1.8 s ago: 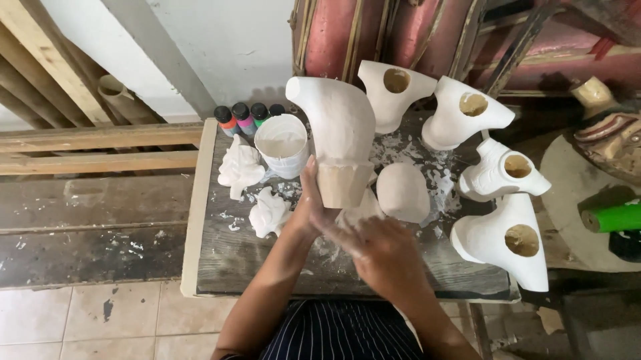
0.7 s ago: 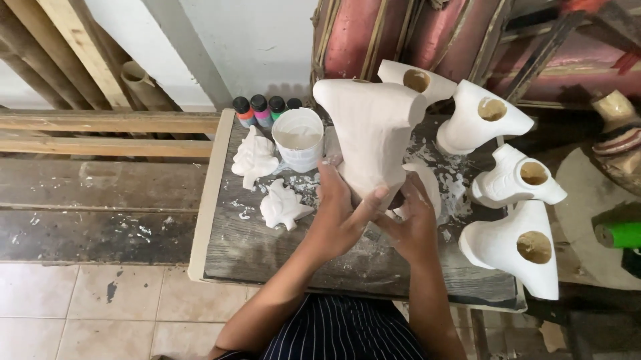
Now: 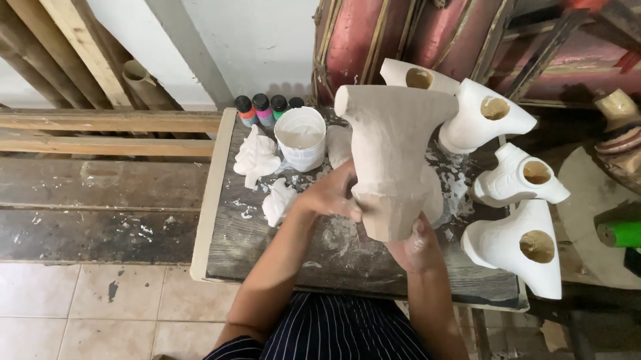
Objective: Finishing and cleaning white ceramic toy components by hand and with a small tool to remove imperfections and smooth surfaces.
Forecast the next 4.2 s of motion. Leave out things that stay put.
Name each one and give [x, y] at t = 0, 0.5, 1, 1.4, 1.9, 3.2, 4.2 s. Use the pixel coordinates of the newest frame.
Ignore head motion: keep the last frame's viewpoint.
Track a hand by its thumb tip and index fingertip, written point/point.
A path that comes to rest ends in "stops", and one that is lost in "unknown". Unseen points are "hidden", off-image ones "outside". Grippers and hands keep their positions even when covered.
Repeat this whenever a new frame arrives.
white puppet torso with bare tapered base: [391, 152] [376, 140] [371, 139] [360, 147] [354, 142] [356, 133] [357, 134]
small brownish piece of sandpaper: [400, 219] [400, 230] [405, 187] [394, 185] [390, 192] [389, 173] [391, 177]
left hand: [366, 216]/[403, 161] [377, 195]/[389, 160] [378, 189]/[395, 157] [346, 164]/[383, 161] [347, 165]/[362, 164] [353, 146]/[367, 154] [351, 146]/[368, 142]
right hand: [422, 214]/[390, 184] [410, 225]/[400, 211] [403, 200]/[411, 188] [400, 209]/[391, 193] [395, 211]/[385, 199] [394, 190]/[381, 178] [396, 193]/[383, 178]

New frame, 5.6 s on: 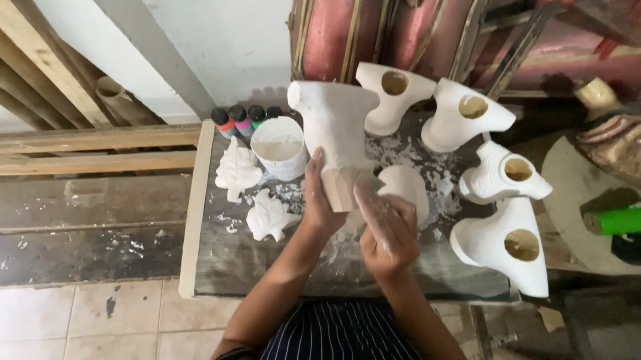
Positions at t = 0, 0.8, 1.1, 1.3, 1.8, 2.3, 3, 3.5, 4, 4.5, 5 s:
white puppet torso with bare tapered base: [335, 138] [333, 133] [334, 136] [331, 142] [332, 136] [340, 143] [334, 137] [328, 132] [322, 129] [328, 139] [309, 133]
small brownish piece of sandpaper: [368, 186] [374, 172] [375, 168] [376, 172] [372, 184] [374, 170] [364, 174] [363, 181] [381, 194] [363, 224] [347, 252]
left hand: [346, 180]/[323, 148] [310, 149]/[337, 139] [310, 146]/[339, 133] [307, 150]/[332, 138] [313, 144]/[331, 132] [338, 140]/[350, 142] [333, 141]/[351, 145] [333, 172]/[307, 148] [298, 144]/[312, 132] [306, 143]/[330, 132] [297, 142]/[315, 128]
right hand: [368, 204]/[354, 192] [372, 196]/[359, 184] [382, 195]/[366, 183] [383, 192]/[363, 180] [380, 203]/[367, 190] [381, 187]/[365, 175] [373, 196]/[358, 186] [369, 200]/[355, 188] [387, 205]/[381, 190] [347, 226]/[359, 179] [375, 204]/[377, 157]

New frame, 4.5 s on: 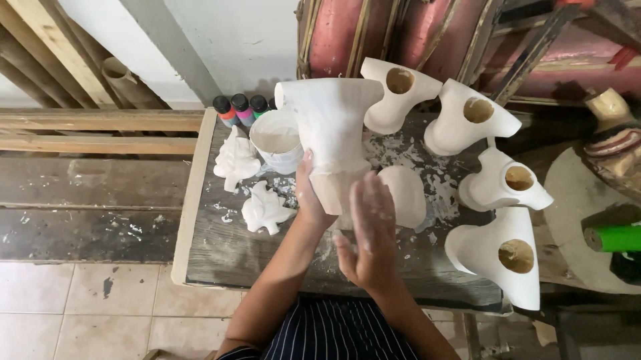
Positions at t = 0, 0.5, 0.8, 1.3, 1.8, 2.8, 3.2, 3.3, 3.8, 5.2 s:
white puppet torso with bare tapered base: [332, 137] [313, 129] [319, 133] [336, 125] [349, 131] [179, 212] [195, 221] [202, 220] [195, 226] [194, 225]
small brownish piece of sandpaper: [360, 226] [341, 253] stops
left hand: [309, 139]/[334, 131] [300, 137]/[320, 126] [318, 142]/[331, 139] [307, 162]/[310, 123] [337, 190]/[305, 143] [230, 237]/[207, 213] [219, 239]/[191, 218] [227, 244]/[188, 216] [223, 249]/[183, 213] [272, 288]/[241, 281]
right hand: [343, 226]/[359, 180] [373, 207]/[378, 159] [369, 191]/[384, 149] [346, 189]/[368, 152] [396, 175]/[370, 145] [268, 205]/[268, 220] [225, 210]/[234, 230] [224, 212]/[231, 230] [237, 204]/[242, 215] [338, 242]/[343, 245]

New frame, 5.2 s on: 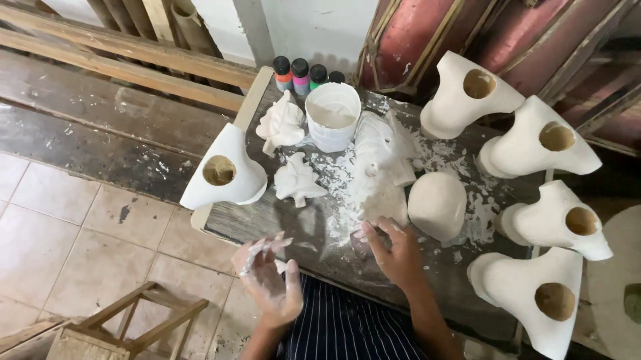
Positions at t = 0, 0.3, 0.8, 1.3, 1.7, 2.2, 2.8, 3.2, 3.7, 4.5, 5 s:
rounded white puppet head: [437, 205] [437, 205] [437, 205] [437, 205] [437, 205] [437, 205] [456, 205] [462, 205] [477, 207] stops
left hand: [290, 255]/[264, 239] [349, 229]/[333, 212] [355, 211]/[346, 197] [362, 210]/[353, 190] [376, 221]/[377, 214] [396, 206]/[405, 201] [439, 228]/[431, 191] [469, 241]/[460, 196] [483, 253]/[483, 208] [361, 198]/[374, 183] [292, 190]/[306, 189]
right hand: [364, 229]/[366, 234] [386, 233]/[384, 241] [383, 223]/[379, 230] [390, 227]/[387, 222] [396, 238]/[392, 228] [426, 244]/[469, 234] [444, 249]/[477, 235] [449, 249]/[483, 239] [451, 250]/[479, 239] [394, 193]/[395, 175] [326, 131]/[334, 118]

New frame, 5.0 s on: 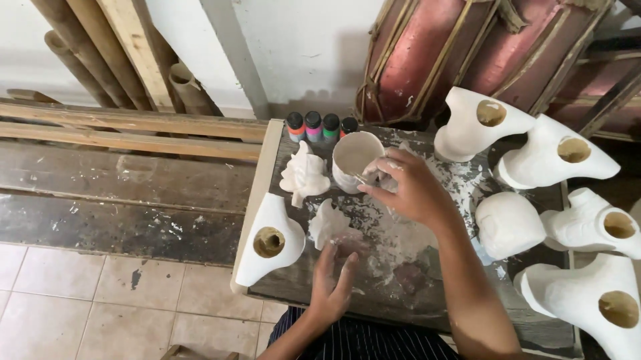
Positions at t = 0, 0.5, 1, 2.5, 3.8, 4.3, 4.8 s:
thin paintbrush: [360, 179] [350, 169] [364, 158] [540, 283] [573, 288] [576, 284] [568, 285]
left hand: [353, 255]/[362, 249] [342, 253]/[352, 242] [342, 252]/[350, 245] [437, 269]/[442, 267] [485, 269]/[491, 259] [486, 268]/[491, 258] [493, 266]/[499, 257]
right hand: [365, 186]/[369, 172] [347, 183]/[351, 170] [367, 160]/[363, 155] [590, 349]/outside [570, 322]/[571, 328] [575, 316]/[577, 322] [562, 315]/[573, 317]

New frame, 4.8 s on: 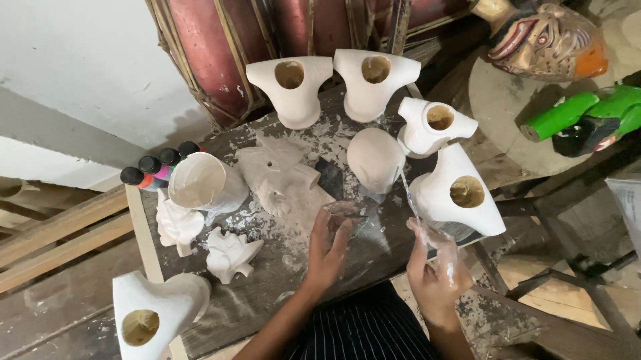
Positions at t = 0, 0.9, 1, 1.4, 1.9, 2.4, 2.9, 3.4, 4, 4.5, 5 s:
thin paintbrush: [412, 200] [406, 211] [405, 209] [397, 213] [400, 218] [408, 208] [398, 219] [298, 196] [212, 191] stops
left hand: [348, 219]/[353, 206] [351, 218]/[355, 205] [351, 217]/[355, 204] [348, 216]/[354, 203] [351, 214]/[355, 201] [349, 214]/[354, 199] [334, 216]/[338, 205] [290, 251]/[288, 233] [291, 239]/[258, 239] [290, 219]/[257, 216] [284, 214]/[258, 214]
right hand: [419, 229]/[424, 227] [416, 243]/[417, 241] [414, 241]/[416, 239] [413, 247]/[413, 246] [410, 248]/[417, 246] [423, 240]/[427, 239] [409, 245]/[408, 249] [329, 216]/[335, 215] [241, 130]/[234, 134] [211, 144]/[232, 133] [216, 135]/[250, 143]

